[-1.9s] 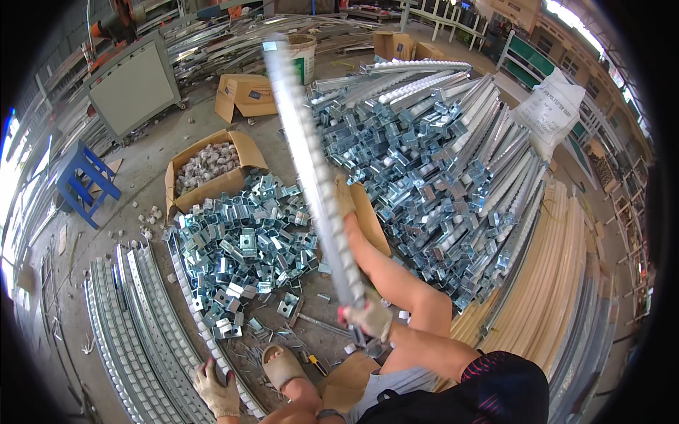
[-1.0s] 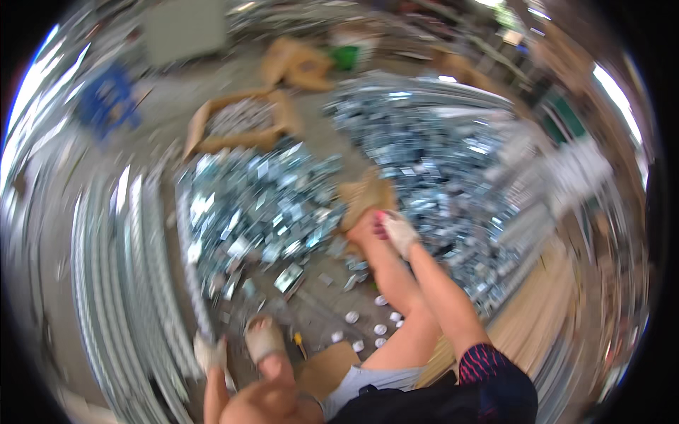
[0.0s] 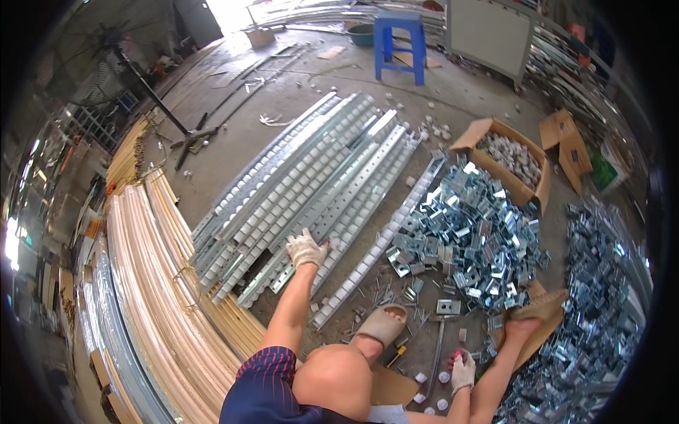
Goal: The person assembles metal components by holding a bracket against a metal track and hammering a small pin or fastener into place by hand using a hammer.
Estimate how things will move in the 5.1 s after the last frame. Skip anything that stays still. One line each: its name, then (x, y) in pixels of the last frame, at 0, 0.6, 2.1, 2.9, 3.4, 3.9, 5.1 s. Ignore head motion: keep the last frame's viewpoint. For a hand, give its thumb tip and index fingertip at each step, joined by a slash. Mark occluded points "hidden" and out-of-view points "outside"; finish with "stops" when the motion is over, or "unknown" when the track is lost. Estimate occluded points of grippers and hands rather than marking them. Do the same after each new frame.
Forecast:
metal track with white rollers: (342, 204) (333, 205) (356, 218) (343, 315) (339, 316) (357, 318) (342, 329)
metal bracket with holes: (448, 307) (448, 307) (448, 307) (448, 307) (448, 307) (437, 304) (425, 325)
left hand: (329, 244)/(304, 232) (312, 244)/(308, 240) (329, 258)/(312, 245) (256, 343)/(255, 324) (404, 308)/(397, 283) (415, 313)/(401, 299) (398, 343)/(398, 323)
right hand: (456, 355)/(455, 351) (442, 354)/(440, 352) (425, 365)/(425, 358) (444, 330)/(450, 322) (429, 311)/(442, 296) (447, 317)/(446, 307) (432, 310)/(433, 319)

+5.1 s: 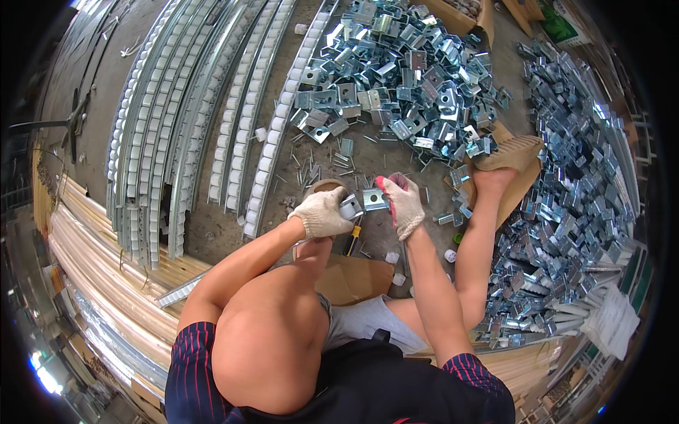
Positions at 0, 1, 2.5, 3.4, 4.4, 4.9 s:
metal track with white rollers: (260, 252) (264, 259) (270, 262) (275, 255) (294, 245) (310, 252)
metal bracket with holes: (376, 198) (369, 207) (371, 214) (379, 211) (392, 235) (392, 235)
left hand: (350, 227)/(343, 200) (351, 229)/(347, 207) (358, 240)/(358, 212) (356, 229)/(358, 203) (357, 225)/(349, 198) (332, 199)/(330, 187)
right hand: (379, 175)/(384, 187) (375, 175)/(380, 188) (371, 187)/(375, 201) (382, 192)/(383, 197) (428, 208)/(435, 199) (455, 366)/(455, 370)

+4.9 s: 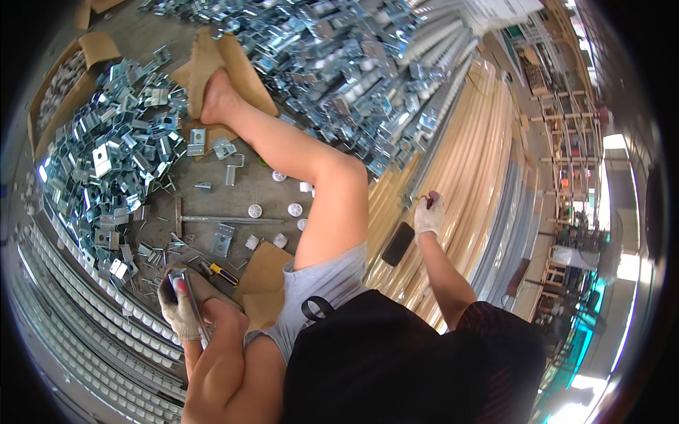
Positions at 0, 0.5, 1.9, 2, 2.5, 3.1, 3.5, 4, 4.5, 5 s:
metal track with white rollers: (202, 331) (194, 331) (165, 344) stops
smartphone: (398, 244) (393, 236) (147, 268) (147, 270) (149, 266) (151, 267) (152, 266) (153, 266) (152, 267) (149, 273)
left hand: (177, 282)/(172, 276) (180, 282)/(167, 282) (156, 264)/(170, 244) (156, 264)/(170, 244) (156, 263)/(169, 244) (159, 264)/(171, 246) (167, 263)/(169, 245) (166, 262)/(169, 244) (164, 264)/(170, 246) (159, 267)/(172, 244)
right hand: (421, 195)/(428, 195) (380, 232)/(387, 237) (190, 264)/(173, 228) (192, 266)/(173, 229) (188, 254)/(178, 233) (185, 257)/(182, 238) (186, 254)/(184, 236) (178, 244)/(183, 232) (179, 239)/(181, 228) (169, 217)/(161, 205)

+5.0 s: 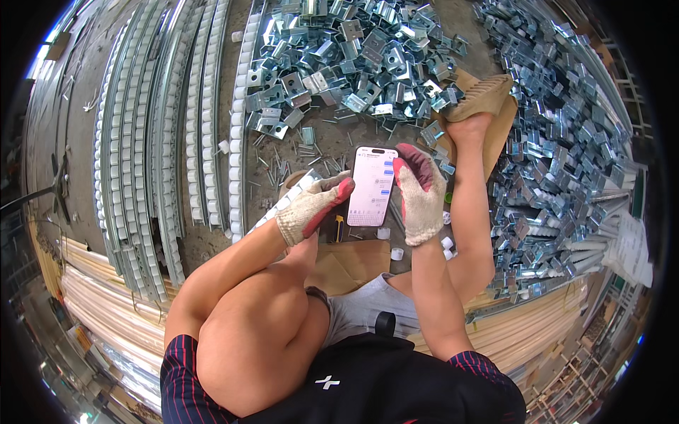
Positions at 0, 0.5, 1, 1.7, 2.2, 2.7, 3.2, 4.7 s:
metal track with white rollers: (261, 225) (261, 225) hidden hidden (251, 249) (252, 239) (252, 239) (239, 256)
smartphone: (371, 187) (371, 187) (382, 171) (473, 127) (474, 123) (484, 168) (475, 151) (449, 118)
left hand: (352, 181)/(366, 176) (352, 182)/(367, 175) (360, 170)/(369, 162) (360, 169)/(360, 160) (369, 194)/(372, 168) (428, 178)/(438, 173) (425, 150)/(409, 140) (300, 189)/(298, 168)
right hand: (397, 165)/(399, 149) (397, 169)/(399, 154) (378, 189)/(394, 161) (449, 127)/(483, 135) (454, 117)/(482, 126) (460, 156)/(492, 166) (451, 152)/(482, 157) (439, 174)/(456, 170)

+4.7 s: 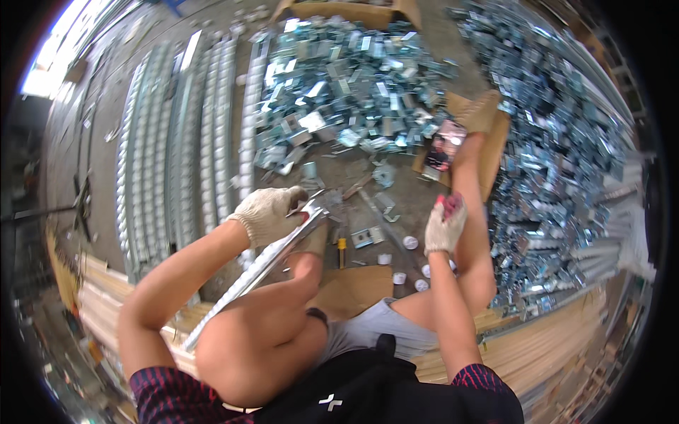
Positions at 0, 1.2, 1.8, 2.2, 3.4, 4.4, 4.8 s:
metal track with white rollers: (249, 278) (249, 279) (251, 278) (246, 284) (245, 279) (293, 251) (300, 226)
metal bracket with holes: hidden hidden hidden hidden (376, 211) (362, 230) (363, 223)
left hand: (303, 218)/(302, 199) (316, 225)/(306, 205) (318, 231)/(310, 207) (321, 230)/(309, 209) (327, 228)/(310, 200) (328, 238)/(318, 215) (323, 221)/(311, 213)
right hand: (439, 201)/(455, 195) (426, 180)/(449, 179) (429, 171)/(452, 174) (423, 189)/(451, 187) (399, 200)/(390, 199) (352, 233)/(355, 222) (352, 235)/(369, 209)

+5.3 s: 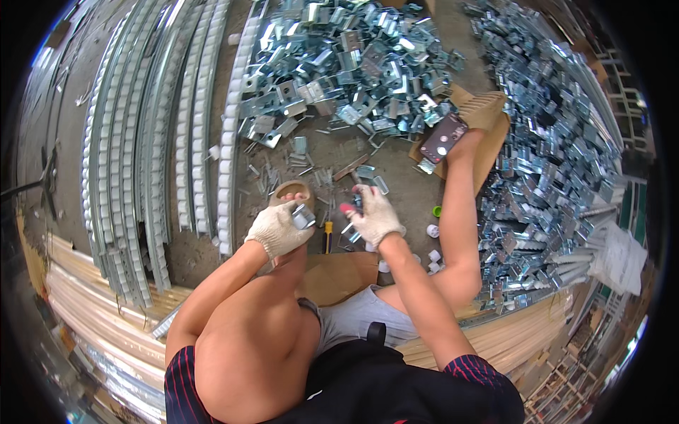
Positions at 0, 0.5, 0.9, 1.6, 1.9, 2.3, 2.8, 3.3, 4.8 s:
metal track with white rollers: (249, 260) (250, 266) (262, 258) (245, 278) (245, 275) (251, 274) (242, 275) (246, 275) (252, 269)
metal bracket with holes: (358, 201) (332, 217) (320, 215) (329, 220) (331, 219) (323, 223) (330, 222) (328, 221) (321, 225)
left hand: (313, 231)/(300, 208) (315, 240)/(301, 215) (310, 244)/(299, 222) (313, 251)/(309, 221) (314, 252)/(311, 217) (315, 254)/(313, 214) (317, 250)/(317, 214) (316, 251)/(316, 210) (319, 251)/(314, 217)
right hand: (346, 212)/(358, 191) (341, 204)/(345, 204) (332, 199)/(335, 199) (340, 198)/(337, 199) (338, 199)/(335, 200) (325, 206)/(327, 204) (338, 208)/(337, 209) (341, 207)/(339, 206) (319, 212)/(322, 209)

